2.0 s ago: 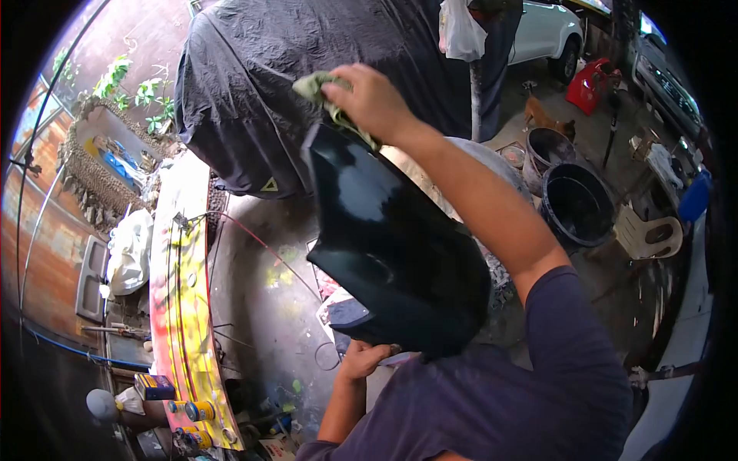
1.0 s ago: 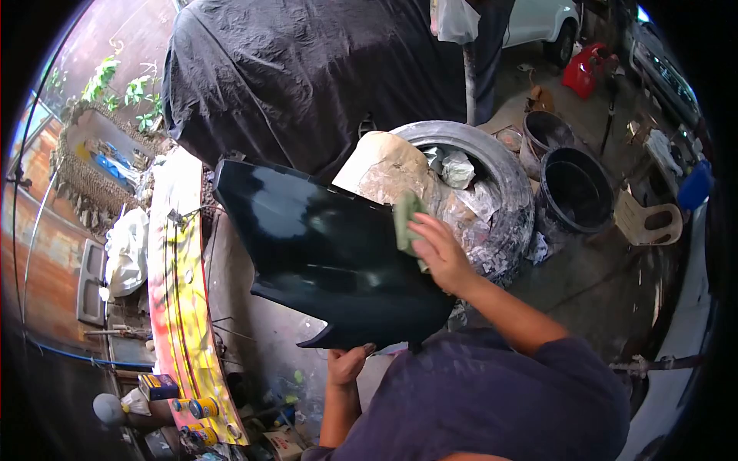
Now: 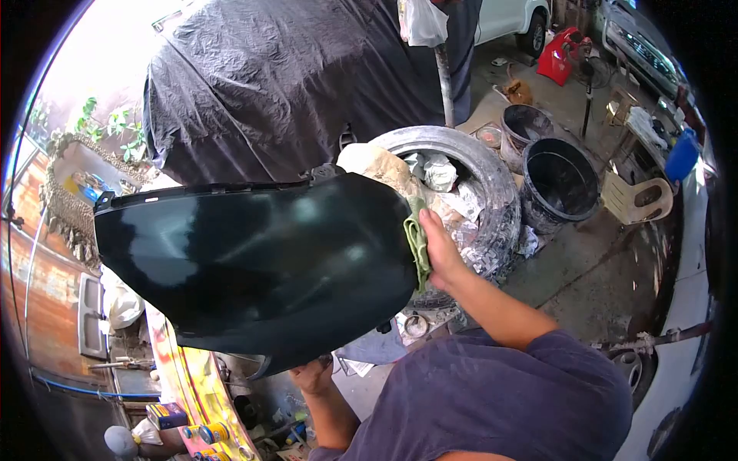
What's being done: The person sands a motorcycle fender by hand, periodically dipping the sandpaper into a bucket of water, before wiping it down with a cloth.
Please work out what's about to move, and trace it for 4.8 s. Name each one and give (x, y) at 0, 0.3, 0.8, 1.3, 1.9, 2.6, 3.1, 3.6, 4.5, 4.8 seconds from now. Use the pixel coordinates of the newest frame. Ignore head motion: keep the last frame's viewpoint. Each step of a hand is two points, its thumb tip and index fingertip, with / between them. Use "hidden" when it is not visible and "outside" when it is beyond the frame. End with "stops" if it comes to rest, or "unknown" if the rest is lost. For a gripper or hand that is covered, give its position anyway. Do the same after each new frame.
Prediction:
glossy black fender panel: (265, 267) (252, 256) (315, 202) (328, 278) (316, 303) (311, 332) (305, 321) (265, 326) (267, 361) (259, 385)
green cloth: (415, 242) (414, 253) (461, 180) (408, 202) (304, 204) (262, 268) (267, 274) (292, 255) (206, 288) (229, 359)
left hand: (315, 363)/(289, 336) (315, 351)/(294, 330) (371, 358)/(368, 329) (261, 298)/(294, 298) (260, 305)/(286, 288) (301, 327)/(307, 329) (313, 339)/(310, 337) (240, 367)/(246, 356) (212, 395)/(213, 373) (201, 412)/(201, 392)
right hand: (421, 214)/(409, 213) (418, 213)/(404, 226) (456, 144)/(440, 114) (396, 203)/(379, 163) (308, 211)/(298, 189) (274, 291)/(265, 279) (278, 292)/(269, 279) (301, 263)/(294, 246) (226, 304)/(206, 290) (255, 387)/(238, 384)

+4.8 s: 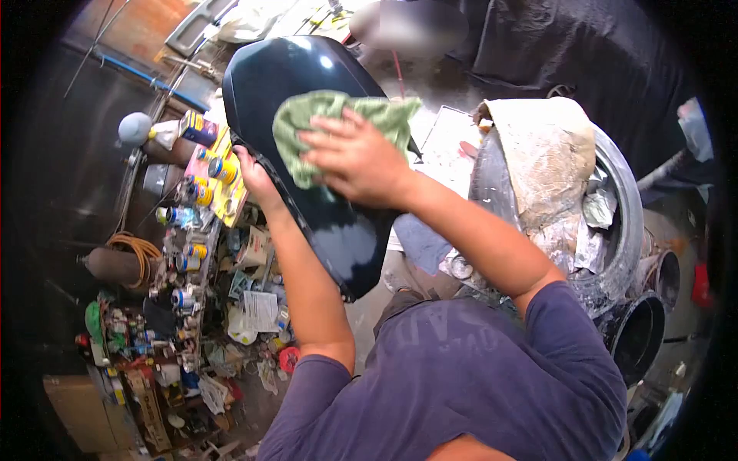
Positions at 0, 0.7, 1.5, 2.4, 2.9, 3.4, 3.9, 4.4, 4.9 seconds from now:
glossy black fender panel: (317, 173) (213, 153) (216, 158) (259, 97) (266, 91) (270, 88) (267, 82) stops
green cloth: (329, 127) (227, 227) (296, 202) (339, 98) (332, 65) (331, 60) (320, 59) (264, 63) (260, 75)
left hand: (236, 150)/(256, 132) (183, 175)/(195, 167) (174, 167)/(184, 161) (229, 99)/(236, 93) (239, 96)/(243, 92) (245, 97)/(247, 94) (244, 93)/(247, 90) (258, 96)/(261, 96) (262, 95)/(265, 94)
right hand: (323, 175)/(310, 157) (224, 219)/(224, 209) (296, 192)/(301, 189) (342, 91)/(347, 91) (333, 57)/(339, 59) (332, 52)/(338, 54) (321, 51)/(324, 54) (264, 60)/(265, 61) (261, 76)/(260, 76)

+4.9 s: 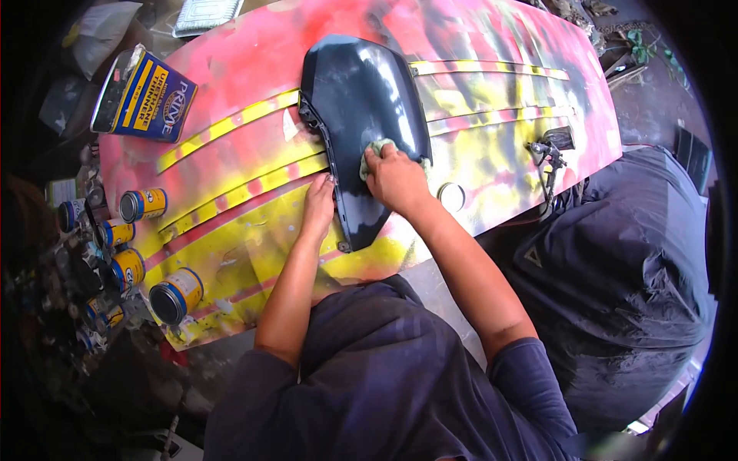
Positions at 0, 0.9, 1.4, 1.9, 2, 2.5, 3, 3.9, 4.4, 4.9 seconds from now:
green cloth: (376, 156) (384, 157) (390, 157) (413, 205) (415, 212) (409, 132) (358, 145) (408, 75) (450, 214) (452, 334)
left hand: (330, 179)/(338, 174) (331, 179)/(340, 175) (330, 179)/(338, 175) (329, 179)/(338, 177) (329, 179)/(338, 177) (329, 179)/(338, 177) (329, 183)/(337, 176) (330, 188)/(338, 185) (326, 186)/(336, 186) (323, 194)/(327, 193)
right hand: (375, 175)/(371, 151) (379, 177)/(372, 151) (380, 177)/(377, 149) (409, 171)/(418, 139) (410, 176)/(417, 145) (408, 101)/(413, 85) (363, 179)/(359, 154) (426, 49)/(429, 44) (475, 195)/(456, 182) (468, 323)/(454, 310)

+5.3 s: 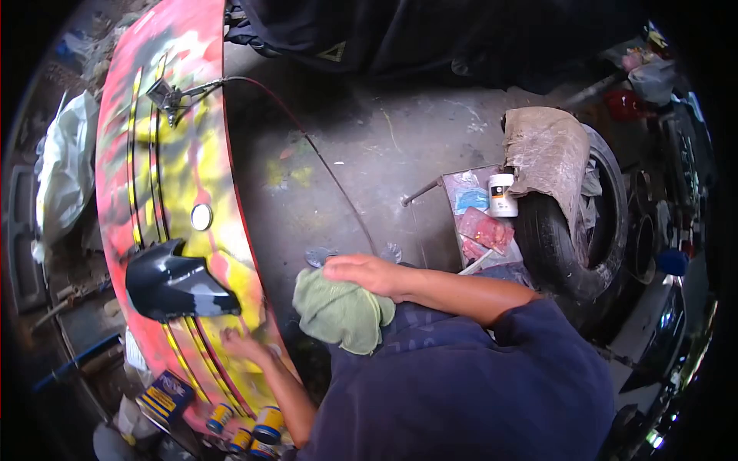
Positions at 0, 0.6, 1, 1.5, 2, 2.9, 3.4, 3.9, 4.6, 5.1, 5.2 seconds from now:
green cloth: (340, 309) (390, 280) (378, 380) (387, 393) (400, 416) (408, 424) (411, 426) (420, 431) (501, 403) (554, 363) (564, 355)
matte dark gray fender panel: hidden outside outside outside outside outside outside outside (421, 434) (559, 347) (568, 331)
left hand: (231, 326)/(226, 324) (382, 371)/(354, 353) (393, 443)/(370, 437) outside outside outside outside outside outside (510, 409)/(515, 394) (523, 390)/(524, 375)
right hand: (328, 267)/(318, 276) (388, 332)/(381, 324) outside (390, 439)/(384, 440) outside outside outside outside (527, 427)/(520, 425) (588, 374)/(579, 372) (597, 365)/(588, 362)

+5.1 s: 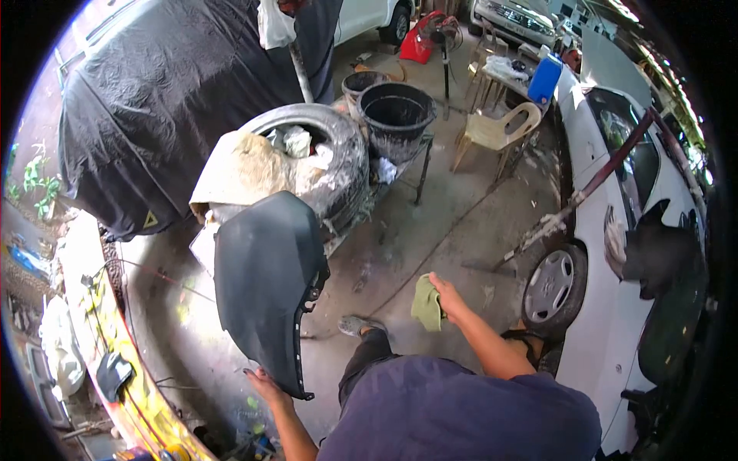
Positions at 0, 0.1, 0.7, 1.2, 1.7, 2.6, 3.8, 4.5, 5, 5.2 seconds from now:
green cloth: (427, 303) (435, 284) (447, 89) (372, 80) (370, 96) (370, 96) (370, 96) hidden hidden hidden
matte dark gray fender panel: (269, 282) (275, 260) (264, 192) (255, 223) (263, 224) (323, 219) (330, 206) (328, 192) stops
dark sandpaper piece: hidden hidden hidden hidden hidden (384, 87) (365, 78) (336, 97) (297, 82) (319, 132)
left hand: (244, 370)/(266, 358) (243, 344)/(265, 333) (237, 258)/(255, 252) (288, 250)/(299, 248) (311, 245)/(316, 247) (314, 257)/(326, 256) (298, 260)/(317, 263) (311, 257)/(319, 255) (310, 265)/(320, 261) (315, 259)/(320, 256)
right hand: (433, 274)/(423, 285) (440, 252)/(430, 262) (435, 53)/(432, 56) (372, 49)/(371, 52) (384, 121)/(383, 125) (388, 82)/(380, 83) (364, 78)/(364, 78) (334, 85)/(330, 90) (299, 72)/(290, 80) (313, 130)/(315, 126)

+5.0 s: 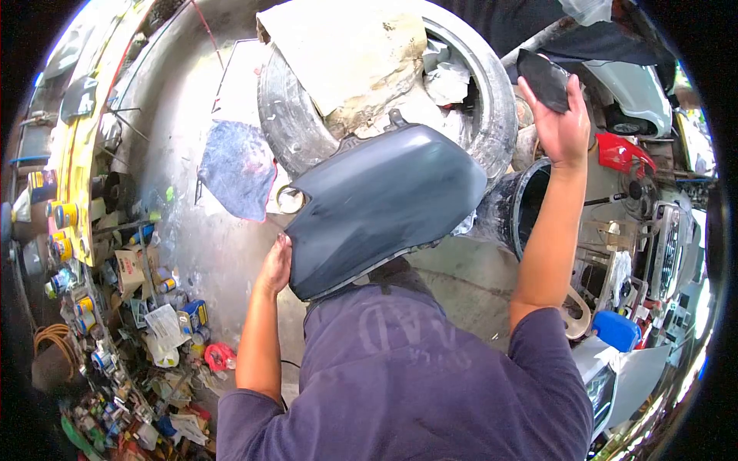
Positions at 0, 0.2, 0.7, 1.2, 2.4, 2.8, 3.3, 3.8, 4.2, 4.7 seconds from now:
matte dark gray fender panel: (381, 205) (378, 208) (366, 224) (366, 226) (369, 222) (367, 221) (369, 217) (366, 214) stops
dark sandpaper piece: (544, 80) (475, 125) (380, 180) (386, 183) (453, 159) (419, 184) (456, 183) (479, 187) (463, 202) (473, 198)
left hand: (281, 233)/(300, 229) (286, 246)/(300, 233) (295, 258)/(304, 237) (292, 254)/(305, 237) (294, 251)/(307, 238) (293, 251)/(307, 241) stops
right hand: (566, 78)/(543, 64) (473, 119)/(482, 113) (359, 219)/(351, 186) (366, 220)/(364, 185) (409, 171)/(439, 151) (401, 191)/(435, 167) (432, 186)/(465, 173) (451, 187)/(482, 177) (440, 202)/(469, 188) (443, 204)/(472, 193)

